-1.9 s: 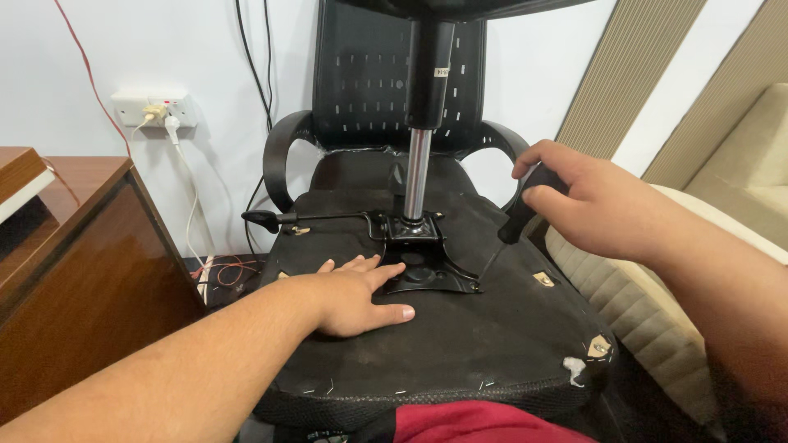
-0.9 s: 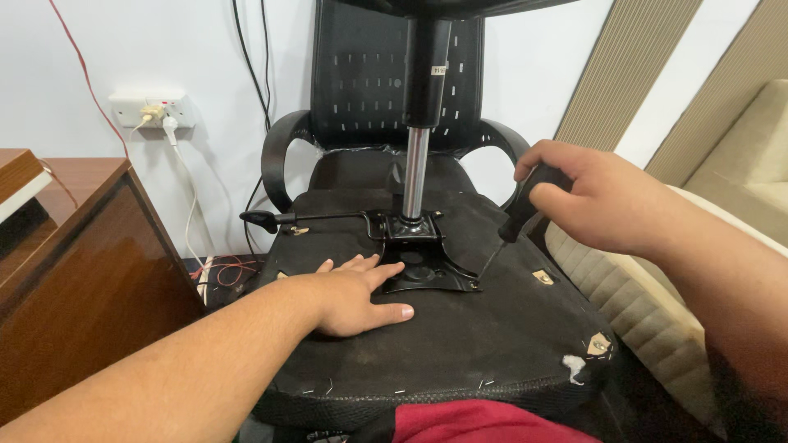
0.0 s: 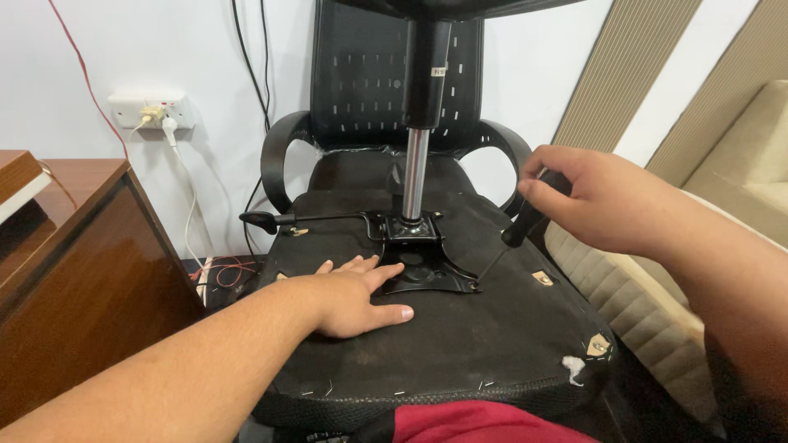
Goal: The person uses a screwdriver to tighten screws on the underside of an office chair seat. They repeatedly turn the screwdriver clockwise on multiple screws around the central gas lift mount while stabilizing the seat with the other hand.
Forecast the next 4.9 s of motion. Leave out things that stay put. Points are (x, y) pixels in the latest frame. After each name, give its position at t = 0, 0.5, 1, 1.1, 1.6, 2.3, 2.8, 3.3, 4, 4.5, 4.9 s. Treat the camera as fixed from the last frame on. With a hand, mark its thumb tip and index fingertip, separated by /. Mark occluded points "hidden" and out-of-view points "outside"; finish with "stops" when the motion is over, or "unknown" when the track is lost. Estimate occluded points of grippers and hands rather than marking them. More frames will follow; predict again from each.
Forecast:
right hand: (532, 193)/(533, 192) (524, 192)/(515, 174) (540, 193)/(541, 191) (534, 192)/(521, 177) (526, 190)/(533, 193) (535, 190)/(541, 195) (528, 186)/(521, 179) (532, 186)/(537, 194) (531, 185)/(542, 195) (524, 188)/(525, 181) (535, 189)/(526, 169)

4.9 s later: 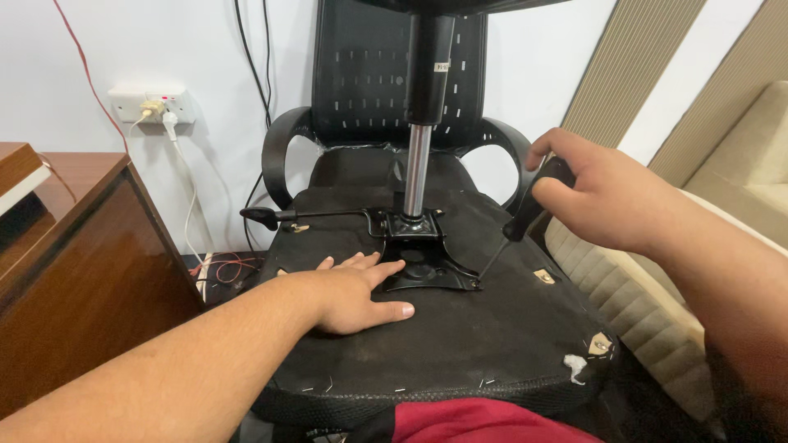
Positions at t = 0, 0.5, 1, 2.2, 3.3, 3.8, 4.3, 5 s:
right hand: (535, 186)/(527, 167) (526, 184)/(528, 183) (538, 185)/(537, 185) (532, 190)/(521, 176) (525, 183)/(518, 177) (530, 183)/(518, 176) (531, 182)/(535, 189) (526, 186)/(523, 171)

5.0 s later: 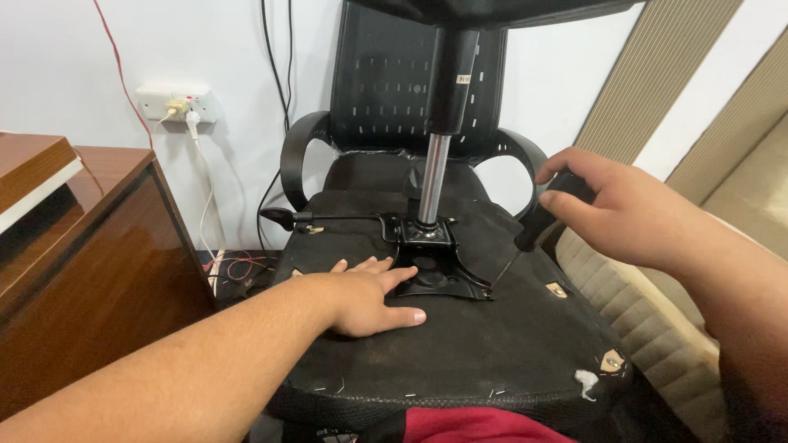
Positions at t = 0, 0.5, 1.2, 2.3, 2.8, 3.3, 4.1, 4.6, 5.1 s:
right hand: (548, 201)/(545, 186) (550, 200)/(557, 206) (543, 198)/(552, 198) (557, 194)/(559, 198) (559, 201)/(542, 184) (559, 200)/(540, 193) (558, 197)/(552, 197) (558, 204)/(556, 196) (556, 190)/(537, 180)

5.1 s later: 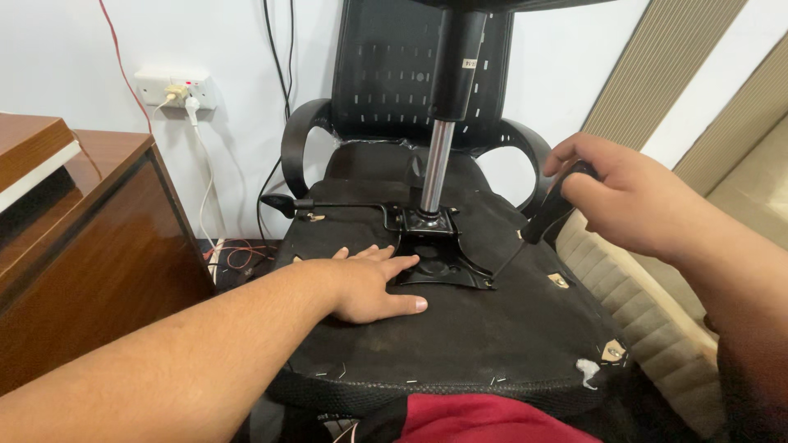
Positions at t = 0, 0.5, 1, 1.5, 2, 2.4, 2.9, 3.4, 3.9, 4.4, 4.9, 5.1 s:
black-handled screwdriver: (540, 223) (536, 221) (543, 223) (541, 223) (539, 218) (533, 202) (470, 233) (456, 238) (452, 245) (454, 243) (451, 239) (417, 258)
left hand: (422, 307)/(409, 260) (425, 307)/(413, 259) (419, 306)/(408, 260) (429, 310)/(416, 256) (422, 307)/(409, 259) (411, 308)/(413, 259) (366, 295)/(379, 281) (341, 287)/(349, 273) (352, 271)/(358, 262) (448, 278)/(469, 205) (460, 262)/(458, 221) (423, 195)/(426, 190)
right hand: (557, 177)/(537, 168) (556, 172)/(535, 170) (565, 183)/(565, 182) (553, 176)/(556, 177) (559, 184)/(542, 165) (565, 154)/(565, 152) (501, 210)/(504, 193) (491, 223)/(495, 204) (486, 235)/(488, 211) (480, 249)/(484, 218) (483, 259)/(466, 212) (487, 257)/(469, 214)

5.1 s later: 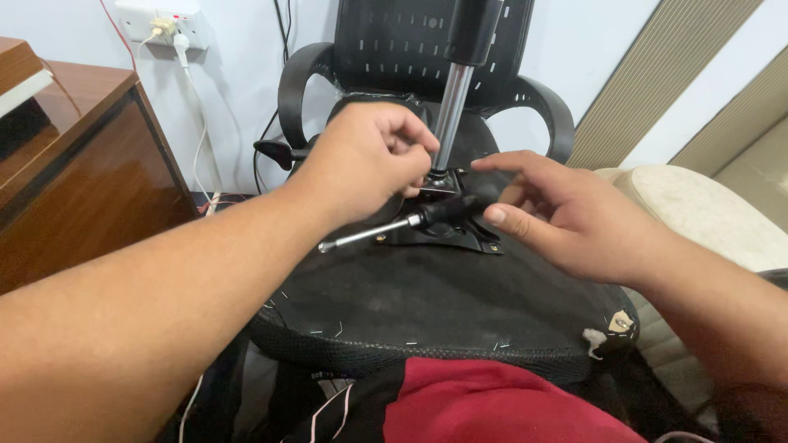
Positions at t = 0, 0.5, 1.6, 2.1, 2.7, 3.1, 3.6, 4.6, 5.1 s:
black-handled screwdriver: (425, 218) (444, 247) (384, 125) (382, 142) (382, 141) (386, 144) (395, 147) stops
left hand: (440, 147)/(441, 144) (433, 270)/(450, 238) (398, 133)/(388, 74) (390, 158)/(372, 98) (389, 152)/(370, 91) (395, 155)/(377, 90) (408, 161)/(400, 79) (406, 157)/(423, 69) (412, 160)/(435, 72)
right hand: (500, 220)/(484, 174) (471, 260)/(465, 237) (466, 272)/(455, 228) (463, 272)/(454, 230) (464, 271)/(454, 229) (464, 272)/(454, 231) (466, 270)/(450, 227) (529, 256)/(519, 217) (494, 264)/(488, 240)

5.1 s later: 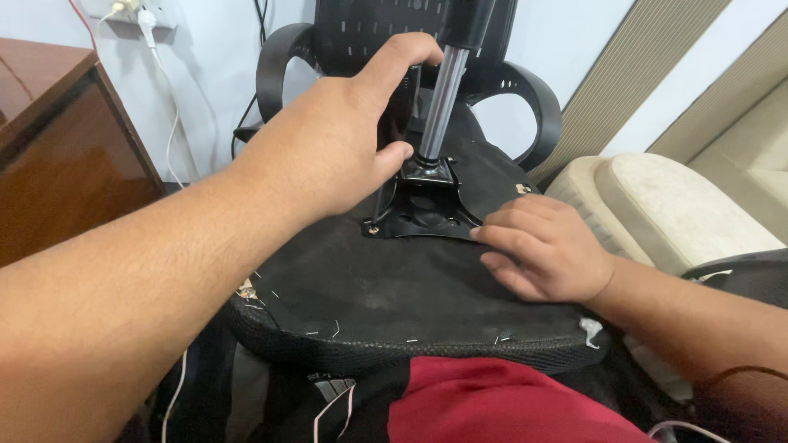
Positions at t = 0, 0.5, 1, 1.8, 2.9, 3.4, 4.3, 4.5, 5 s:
black-handled screwdriver: (392, 135) (390, 131) (390, 134) (387, 139) (382, 139) (377, 137) (367, 143) (372, 144) (379, 164)
left hand: (402, 149)/(426, 53) (400, 144)/(427, 47) (401, 147)/(425, 48) (406, 132)/(418, 48) (403, 128)/(412, 41) (398, 127)/(407, 40) (390, 75)/(370, 44) (421, 100)/(368, 67) (436, 62)/(430, 89)
right hand: (487, 257)/(483, 233) (620, 264)/(622, 231) (544, 226)/(551, 196) (504, 238)/(494, 203) (498, 240)/(490, 207) (498, 240)/(490, 208) (498, 242)/(491, 208) stops

